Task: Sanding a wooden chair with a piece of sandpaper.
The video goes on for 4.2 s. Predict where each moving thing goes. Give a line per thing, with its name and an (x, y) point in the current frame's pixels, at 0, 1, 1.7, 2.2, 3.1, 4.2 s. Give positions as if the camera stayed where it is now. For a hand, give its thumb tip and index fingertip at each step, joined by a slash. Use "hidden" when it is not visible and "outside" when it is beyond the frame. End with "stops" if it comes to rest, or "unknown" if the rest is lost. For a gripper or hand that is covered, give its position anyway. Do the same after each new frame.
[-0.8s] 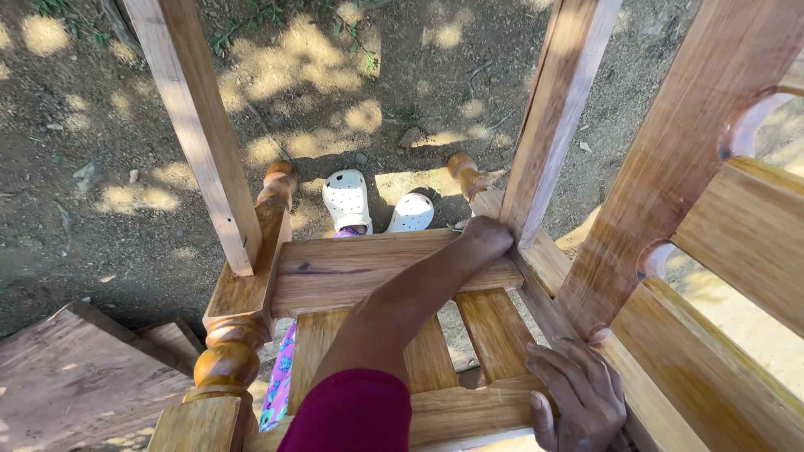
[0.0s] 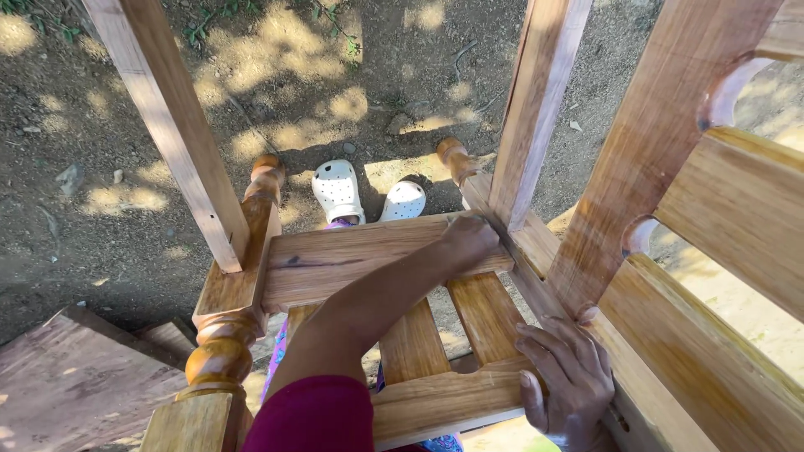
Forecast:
small piece of gray sandpaper: (472, 216) (495, 173) (499, 172) (471, 193) (497, 285) outside
left hand: (490, 250)/(490, 251) (491, 144)/(503, 138) (487, 146)/(503, 145) (465, 198)/(466, 186) (498, 321)/(501, 315) outside
right hand: (522, 366)/(524, 337) (526, 365)/(525, 339) (527, 363)/(527, 342) (525, 364)/(525, 341) (550, 364)/(554, 330) (546, 367)/(543, 351)

